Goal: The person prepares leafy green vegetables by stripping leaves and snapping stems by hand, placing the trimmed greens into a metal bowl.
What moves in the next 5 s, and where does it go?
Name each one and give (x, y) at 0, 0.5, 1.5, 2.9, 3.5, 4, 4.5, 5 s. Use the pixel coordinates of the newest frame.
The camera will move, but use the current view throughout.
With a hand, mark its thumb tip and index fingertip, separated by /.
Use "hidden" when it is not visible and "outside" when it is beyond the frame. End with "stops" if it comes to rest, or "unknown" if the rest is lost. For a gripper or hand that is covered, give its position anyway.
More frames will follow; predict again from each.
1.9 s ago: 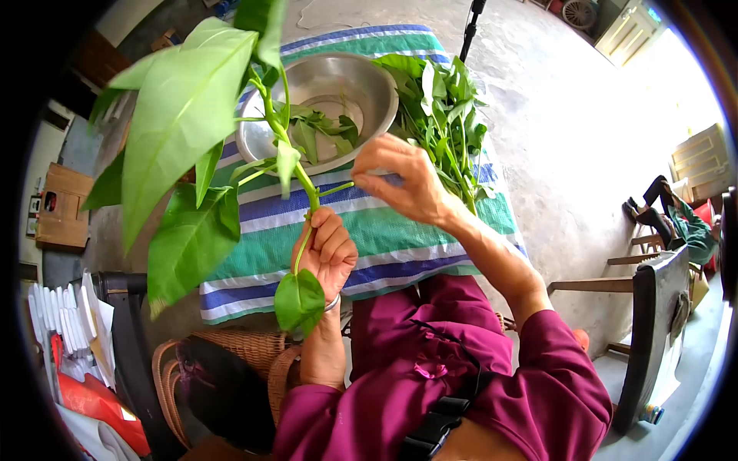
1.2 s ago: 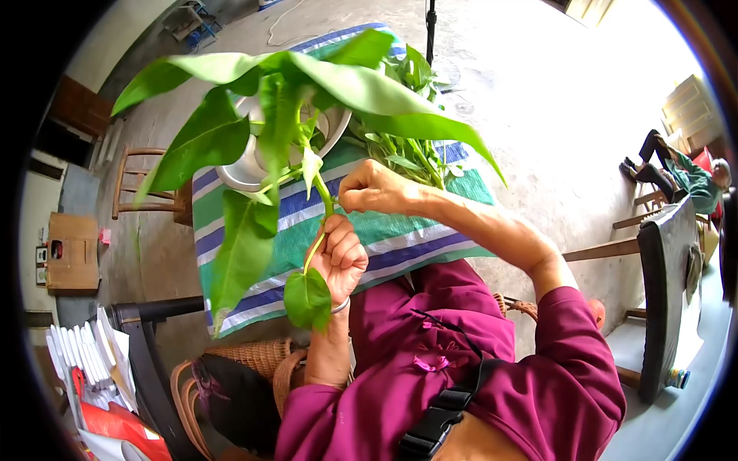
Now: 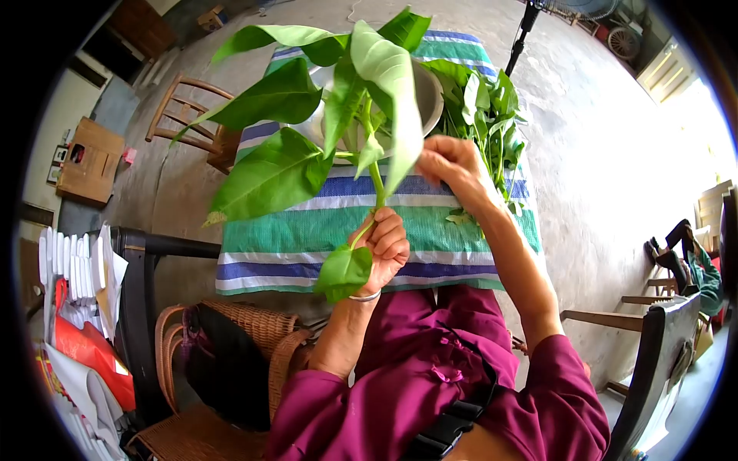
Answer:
leafy water spinach stalk: (368, 138) (395, 137) (424, 110) (540, 152) (542, 153) (545, 155) (529, 192) (523, 181)
left hand: (374, 208)/(376, 218) (383, 196)/(397, 208) (357, 184)/(377, 201) (459, 209)/(466, 226) (447, 208)/(447, 234) (451, 211)/(454, 236) (463, 222)/(465, 237) (457, 227)/(459, 227)
right hand: (419, 155)/(412, 159) (384, 217)/(321, 230) (519, 244)/(516, 266) (544, 219)/(548, 212) (531, 227)/(529, 230) (575, 201)/(561, 211) (561, 204)/(550, 207) (528, 209)/(522, 201)

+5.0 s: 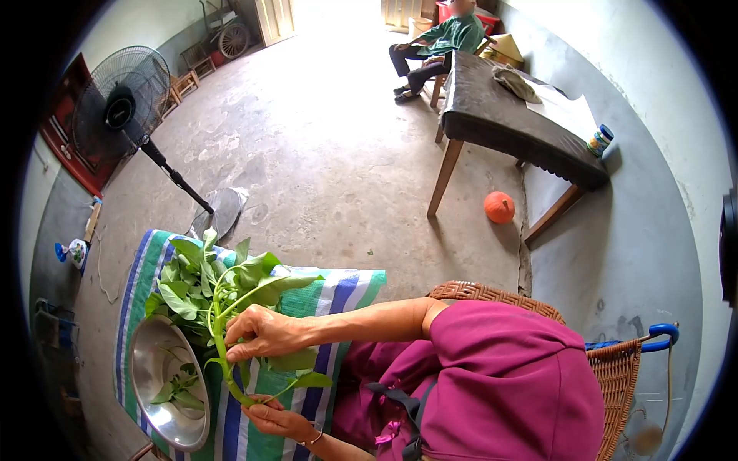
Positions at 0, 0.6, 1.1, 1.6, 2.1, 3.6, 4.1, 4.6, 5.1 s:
leafy water spinach stalk: (220, 337) (222, 339) (214, 334) (218, 324) (229, 330) (220, 358) (220, 370) (229, 346) (228, 322)
left hand: (249, 404)/(257, 392) (250, 408)/(257, 395) (242, 399)/(253, 382) (247, 394)/(266, 398) (246, 407)/(266, 400) (251, 418)/(264, 408) stops
right hand: (232, 361)/(231, 352) (240, 362)/(249, 354) (222, 347)/(231, 354) (227, 343)/(236, 354) (239, 356)/(236, 353) (227, 351)/(234, 360) (237, 377)/(223, 363) (256, 382)/(250, 375) (239, 385)/(237, 374)

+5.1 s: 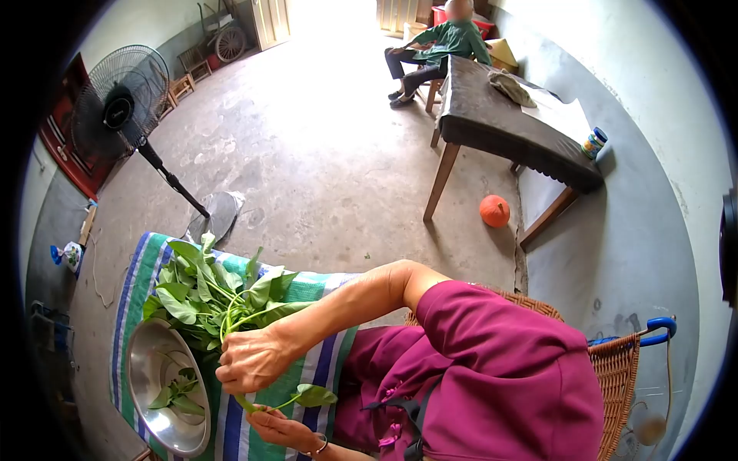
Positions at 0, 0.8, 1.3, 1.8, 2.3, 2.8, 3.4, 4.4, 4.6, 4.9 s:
leafy water spinach stalk: (231, 323) (230, 352) (241, 355) (243, 380) (231, 365) (251, 353) (263, 348) (264, 363) stops
handful of green leaves: hidden (229, 323) (156, 339) (194, 394) (190, 392) (190, 392) (190, 392) hidden hidden hidden
handful of green leaves: hidden hidden hidden hidden hidden hidden hidden (294, 330) (310, 317) (321, 296)
left hand: (249, 413)/(266, 410) (255, 411)/(268, 404) (260, 407)/(271, 400) (258, 407)/(271, 400) (255, 414)/(267, 405) (276, 409)/(273, 397) (279, 396)/(289, 391) (274, 401)/(285, 395) (278, 396)/(289, 391) (274, 396)/(282, 390)
right hand: (243, 387)/(241, 376) (176, 301)/(187, 311) (123, 322)/(133, 331) (183, 413)/(159, 397) (170, 346)/(169, 341) (264, 339)/(262, 340) (298, 340)/(291, 339) (300, 339)/(301, 346) (289, 299)/(286, 308) (296, 271)/(291, 279)

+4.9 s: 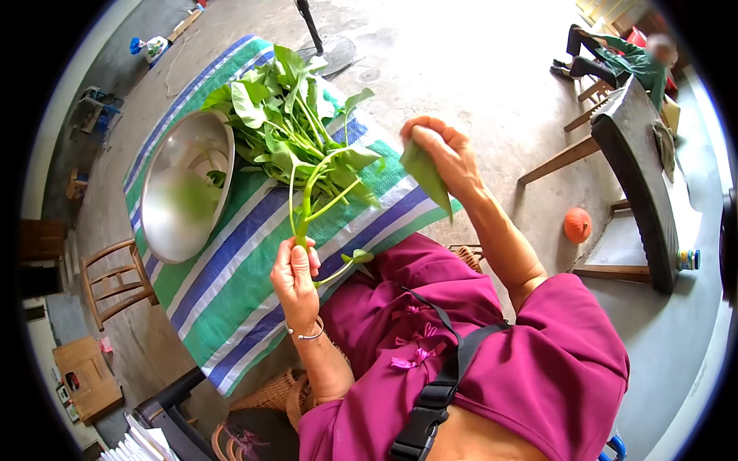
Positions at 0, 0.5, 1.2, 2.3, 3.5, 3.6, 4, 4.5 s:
leafy water spinach stalk: (308, 202) (311, 197) (365, 222) (360, 264) (355, 248) (358, 248) (349, 265) (318, 248)
handful of green leaves: (424, 173) (421, 151) (415, 118) (472, 155) (392, 135) (378, 160) (359, 251) (347, 232)
left hand: (299, 244)/(311, 243) (303, 241)/(310, 240) (341, 256)/(335, 247) (321, 294)/(318, 282) (326, 272)/(316, 265) (332, 269)/(321, 262) (341, 273)/(331, 266) (315, 257)/(311, 250)
right hand: (416, 131)/(403, 136) (336, 222)/(337, 216) (407, 88)/(394, 87) (432, 143)/(423, 138) (385, 114)/(376, 113) (362, 148)/(350, 144) (356, 267)/(358, 256) (335, 237)/(336, 232)

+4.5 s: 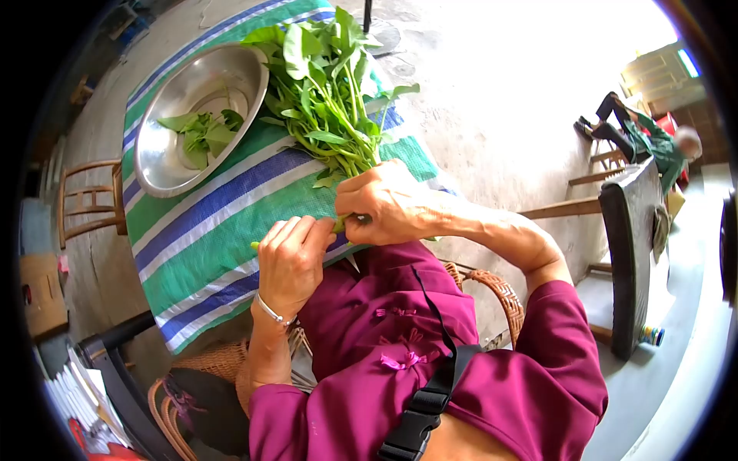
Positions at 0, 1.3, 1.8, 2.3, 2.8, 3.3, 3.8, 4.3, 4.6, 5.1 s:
leafy water spinach stalk: (337, 227) (260, 223) (262, 197) (287, 194) (323, 227) (329, 217) (332, 208) (325, 213) (326, 217) (315, 213)
handful of green leaves: (360, 218) (210, 143) (210, 143) (210, 143) hidden hidden hidden hidden hidden hidden
handful of green leaves: hidden hidden hidden hidden (391, 244) (390, 252) (383, 221) (394, 170) (348, 201) (344, 199)
left hand: (330, 235)/(328, 227) (232, 248)/(235, 253) (223, 232)/(238, 231) (249, 230)/(268, 236) (267, 248)/(271, 242) (276, 234)/(276, 228) (286, 225)/(284, 224) (288, 229)/(290, 226) (291, 227)/(293, 222) (287, 220)/(288, 219)
right hand: (358, 221)/(362, 216) (201, 126)/(196, 113) (311, 164)/(312, 163) (374, 159)/(356, 178) (396, 228)/(377, 239) (398, 244)/(379, 241) (395, 210)/(386, 206) (419, 148)/(402, 146) (364, 213)/(368, 206) (355, 206)/(365, 200)

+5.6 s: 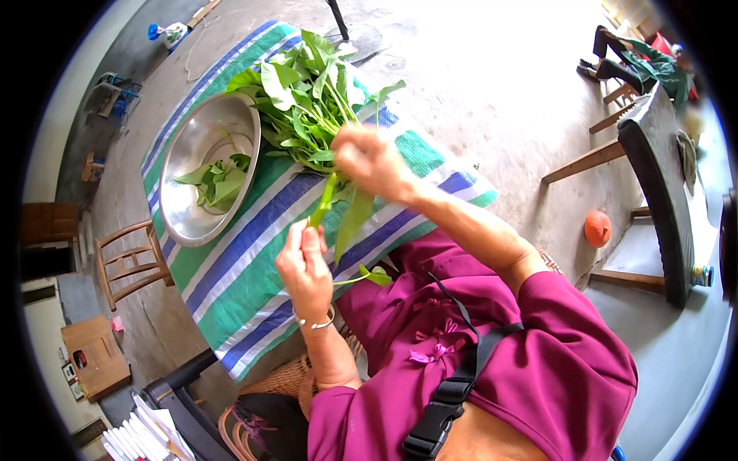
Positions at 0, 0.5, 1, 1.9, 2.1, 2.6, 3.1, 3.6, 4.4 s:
leafy water spinach stalk: (322, 210) (284, 235) (262, 246) (266, 260) (266, 263) (263, 269) (263, 260) (286, 249) (236, 286)
handful of green leaves: (355, 207) (349, 73) (226, 187) stops
broad green leaf: hidden (368, 196) (334, 209) (379, 227) (382, 248) (369, 256) (390, 128) (326, 213) (330, 116)
left hand: (308, 228)/(315, 227) (276, 256)/(293, 261) (257, 266)/(275, 272) (262, 273)/(272, 269) (258, 280)/(264, 272) (254, 281)/(262, 276) (261, 275)/(276, 276) (279, 253)/(290, 251) (218, 288)/(217, 272)
right hand: (343, 149)/(338, 150) (344, 15)/(340, 31) (191, 166)/(186, 150) (343, 230)/(342, 241) (352, 253)/(349, 261) (343, 254)/(339, 261) (370, 96)/(358, 100) (315, 233)/(315, 237) (317, 67)/(306, 72)

